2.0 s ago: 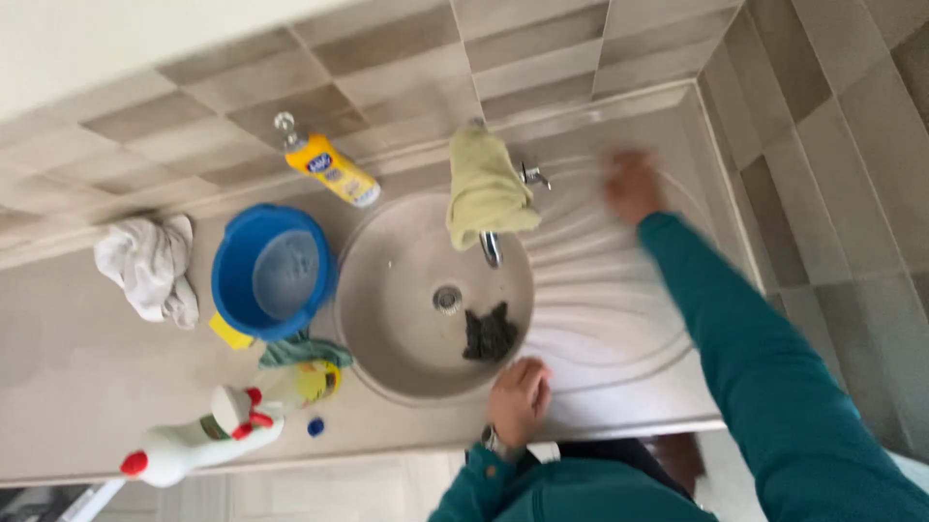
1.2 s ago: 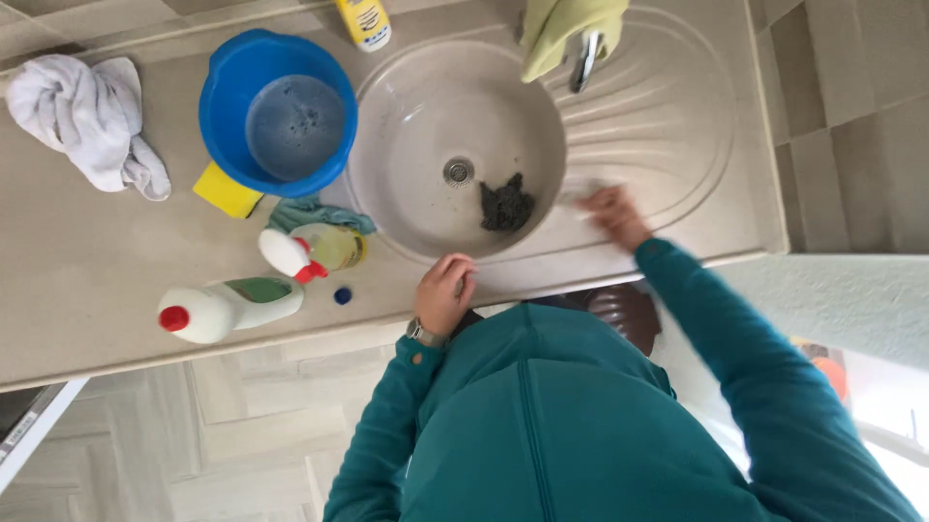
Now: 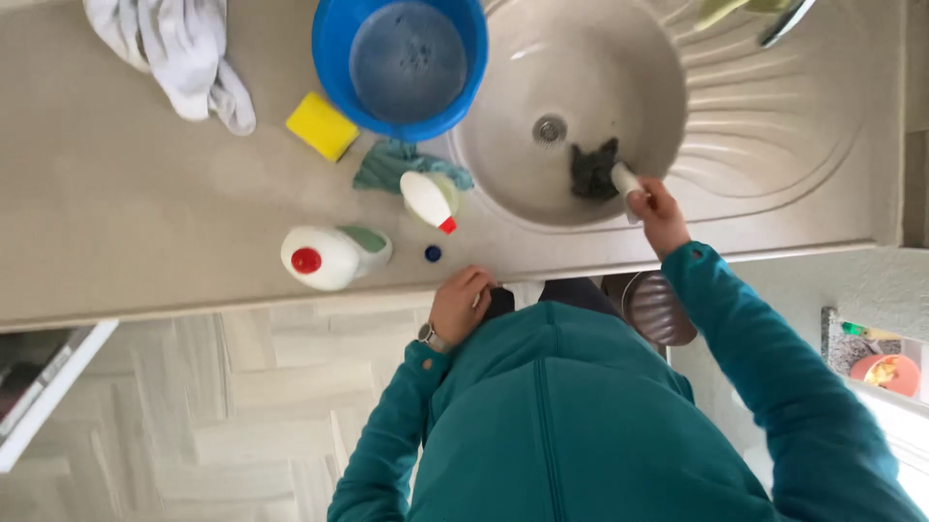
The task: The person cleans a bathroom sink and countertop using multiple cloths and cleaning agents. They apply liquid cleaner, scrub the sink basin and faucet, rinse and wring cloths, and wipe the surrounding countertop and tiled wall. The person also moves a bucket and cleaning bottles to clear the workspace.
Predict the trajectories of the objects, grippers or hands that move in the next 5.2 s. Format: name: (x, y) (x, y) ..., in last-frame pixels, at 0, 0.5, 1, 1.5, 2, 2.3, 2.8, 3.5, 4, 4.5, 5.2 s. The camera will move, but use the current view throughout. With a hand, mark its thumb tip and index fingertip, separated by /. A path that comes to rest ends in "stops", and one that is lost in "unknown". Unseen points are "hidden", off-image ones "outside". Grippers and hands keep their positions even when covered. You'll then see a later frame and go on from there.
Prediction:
beige sponge: (627, 188) (718, 143) (745, 97) (612, 147) (572, 112) (599, 114) (598, 107) hidden hidden outside outside
blue plastic basin: (399, 55) (399, 55) (399, 55) (400, 57) (516, 74) (556, 84) (555, 92) (465, 48) (408, 37) (398, 40) (398, 40)
teal cloth: (406, 165) (406, 165) (406, 165) (406, 165) (406, 165) (406, 165) (406, 165) (406, 165) (406, 165) (406, 165) (558, 150)
left hand: (486, 292)/(493, 288) (607, 167)/(619, 150) (505, 118)/(502, 123) (432, 113)/(420, 133) (515, 128)/(500, 139) (544, 132)/(535, 156) (539, 143)/(530, 167) (488, 106)/(467, 117) (439, 87)/(426, 104) (551, 223)/(531, 201) (557, 231)/(540, 213)
right hand: (631, 197)/(633, 182) (753, 131)/(731, 121) (753, 101)/(779, 30) (633, 112)/(617, 117) (582, 72)/(566, 65) (609, 89)/(595, 87) (617, 78)/(585, 94) (630, 59)/(607, 91) (613, 52)/(601, 51) (489, 106)/(491, 107) (570, 139)/(568, 130)

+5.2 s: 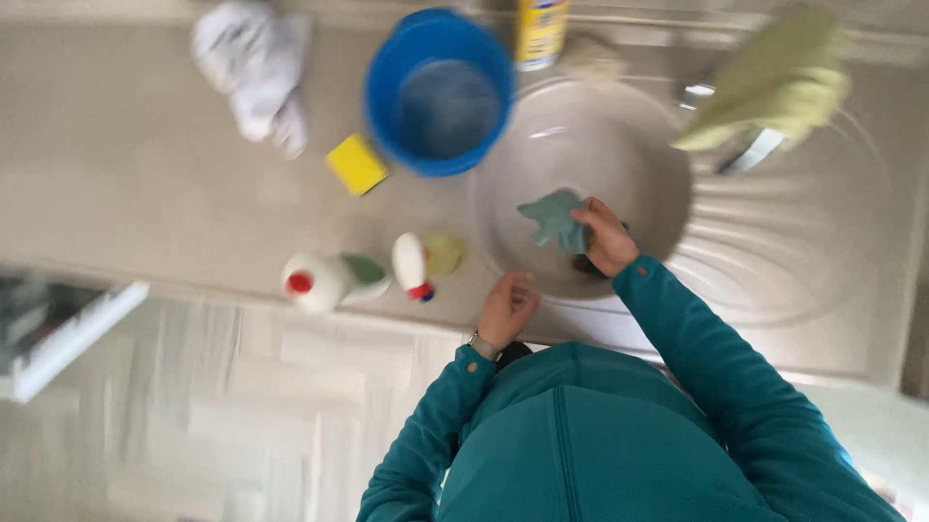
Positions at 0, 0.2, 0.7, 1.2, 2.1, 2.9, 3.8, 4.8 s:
teal cloth: (556, 220) (614, 253) (655, 227) (651, 213) (641, 196) (658, 199) (625, 205) hidden
chrome faucet: (750, 152) (750, 152) (697, 152) (684, 151) (707, 148) (693, 148) stops
left hand: (540, 294)/(529, 273) (611, 262)/(594, 220) (650, 223)/(639, 213) (665, 217)/(645, 204) (643, 177)/(645, 168) (650, 186)/(650, 182) (627, 227)/(635, 214) (596, 269)/(592, 261)
right hand: (568, 213)/(569, 204) (612, 247)/(616, 228) (764, 109)/(773, 101) (762, 108)/(751, 111) (705, 177)/(713, 154) (687, 172)/(650, 182) (635, 188)/(620, 185) (646, 202)/(627, 218)

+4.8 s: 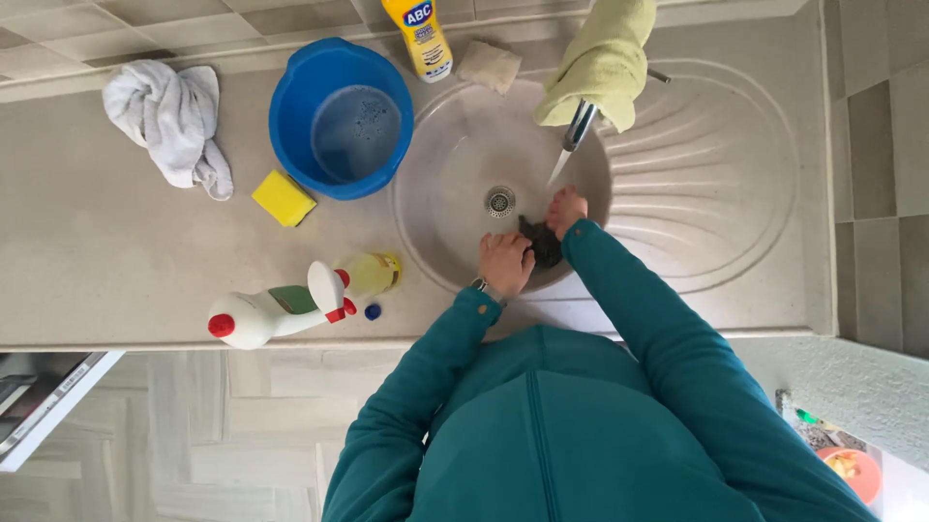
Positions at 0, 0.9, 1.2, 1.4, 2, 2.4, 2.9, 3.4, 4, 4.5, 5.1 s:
teal cloth: hidden (664, 87) (667, 70) (684, 100) (616, 171) (654, 177) (669, 217) (720, 266) (701, 222) (705, 113) (665, 190)
light green cloth: (599, 67) (599, 67) outside (629, 46) (177, 353) (231, 260) stops
chrome faucet: (579, 125) (582, 109) (592, 91) (600, 77) (633, 16) stops
left hand: (534, 252)/(530, 245) (591, 105)/(541, 59) (641, 30)/(609, 1) (609, 120)/(602, 66) (140, 359)/(132, 363) (112, 391)/(107, 376) (668, 245)/(660, 205) (675, 245)/(685, 242) (646, 260)/(650, 254) (639, 233)/(638, 230) (655, 257)/(661, 224)
right hand: (576, 179)/(560, 198) (651, 96)/(678, 65) (651, 73)/(663, 77) (652, 90)/(667, 62) (633, 163)/(637, 156) (671, 181)/(680, 181) (686, 213)/(699, 209) (725, 278)/(747, 249) (708, 270)/(723, 248) (671, 98)/(722, 73) (640, 208)/(627, 173)

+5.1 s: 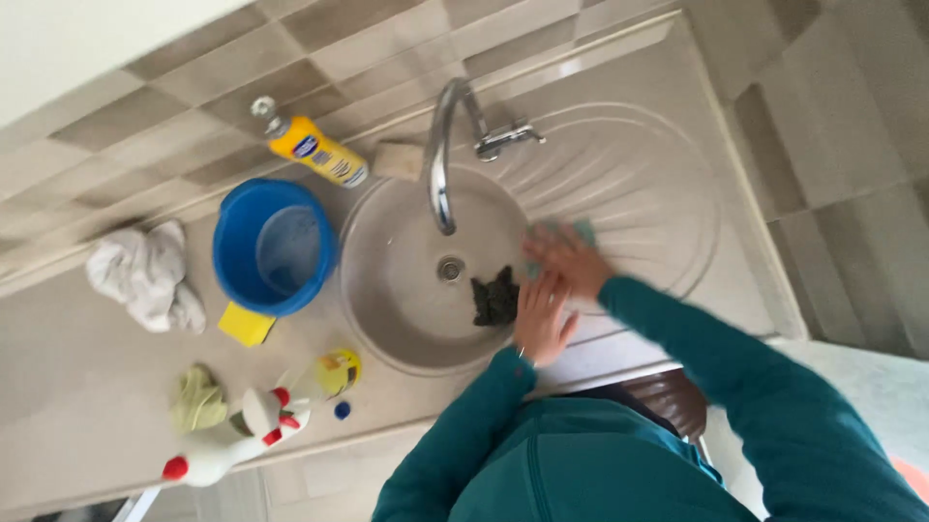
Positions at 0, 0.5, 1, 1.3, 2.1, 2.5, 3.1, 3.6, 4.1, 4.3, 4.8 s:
teal cloth: (562, 244) (714, 306) (707, 167) (677, 77) (555, 123) (570, 223) (670, 307) (769, 222) (660, 103) (568, 87) (488, 85)
chrome faucet: (443, 119) (443, 119) (443, 119) (443, 119) (443, 119) (443, 119) (443, 119) (443, 119) (443, 119) (465, 115) (458, 112)
left hand: (577, 306)/(570, 275) (699, 390)/(706, 348) (715, 230)/(699, 197) (700, 149)/(678, 119) (611, 163)/(585, 142) (652, 266)/(627, 239) (646, 298)/(640, 271) (656, 336)/(663, 321) (503, 221)/(474, 201) (482, 191)/(453, 181) (469, 189)/(439, 176)
right hand: (541, 267)/(524, 235) (699, 335)/(738, 300) (680, 170)/(718, 137) (655, 91)/(683, 45) (524, 152)/(530, 105) (552, 242)/(535, 229) (705, 288)/(688, 286) (722, 239)/(753, 206) (656, 101)/(664, 76) (576, 79)/(580, 58) (477, 101)/(468, 77)

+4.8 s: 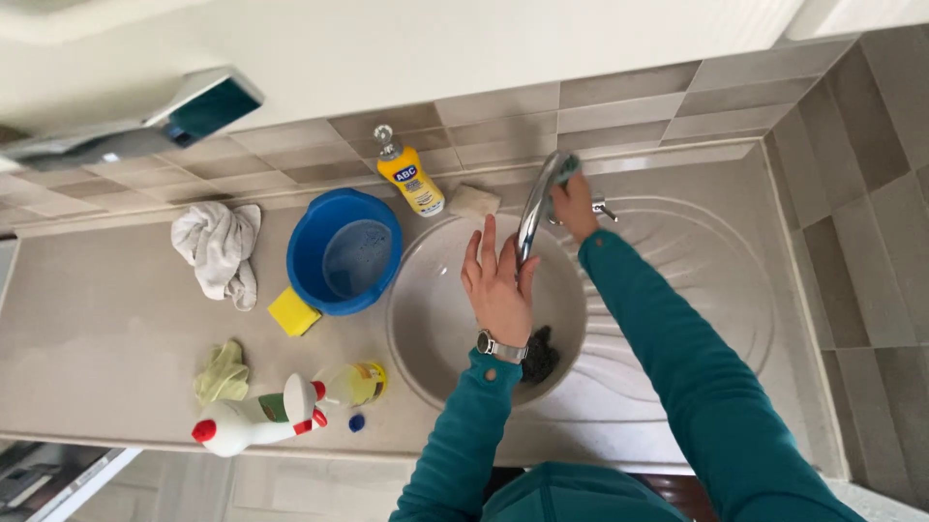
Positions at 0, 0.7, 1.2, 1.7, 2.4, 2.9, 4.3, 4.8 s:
teal cloth: (566, 168) (562, 319) (580, 149) (581, 205) (575, 232) (579, 237) (340, 339) (352, 378)
spray bottle with yellow liquid: (340, 389) (340, 389) (340, 389) (340, 389) (340, 389) (340, 389) (302, 425) (303, 465)
chrome faucet: (541, 186) (540, 201) (514, 175) (503, 169) (497, 174) (494, 177) (379, 256) (379, 256)
left hand: (540, 254)/(516, 236) (521, 256)/(503, 234) (496, 228)/(478, 217) (480, 214)/(464, 205) (475, 220)/(461, 211) (474, 224)/(458, 211) (303, 429)/(247, 419) (304, 475)/(257, 454)
right hand: (552, 179)/(550, 157) (562, 308)/(562, 286) (595, 164)/(587, 145) (576, 229)/(572, 198) (571, 243)/(566, 221) (575, 255)/(564, 231) (370, 336)/(355, 322) (372, 408)/(356, 399)

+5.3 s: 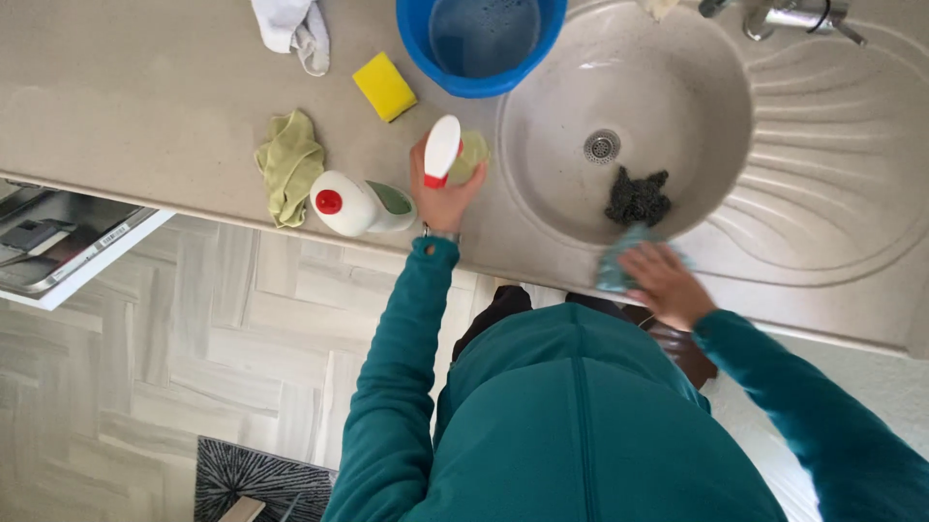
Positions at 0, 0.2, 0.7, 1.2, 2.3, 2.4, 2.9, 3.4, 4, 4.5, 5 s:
teal cloth: (633, 258) (711, 260) (503, 230) (512, 254) (769, 274) (763, 279) (767, 286) stops
spray bottle with yellow liquid: (456, 154) (449, 139) (469, 136) stops
white towel: (292, 26) (292, 26) (292, 26) (292, 26) outside outside outside outside outside outside outside
small blue bottle cap: hidden hidden (438, 244) hidden (452, 230) (452, 230) (452, 230) (452, 230) hidden hidden hidden
left hand: (483, 164)/(435, 134) (484, 156)/(425, 127) (442, 249)/(439, 233) (428, 243)/(432, 226) (328, 20)/outside (322, 10)/outside outside (873, 300)/outside (831, 299)/(858, 252) outside outside
right hand: (623, 294)/(616, 259) (686, 293)/(700, 254) (490, 271)/(472, 237) (519, 295)/(490, 270) (748, 280)/(797, 276) (761, 290)/(808, 274) (749, 236)/(816, 186) outside outside outside outside

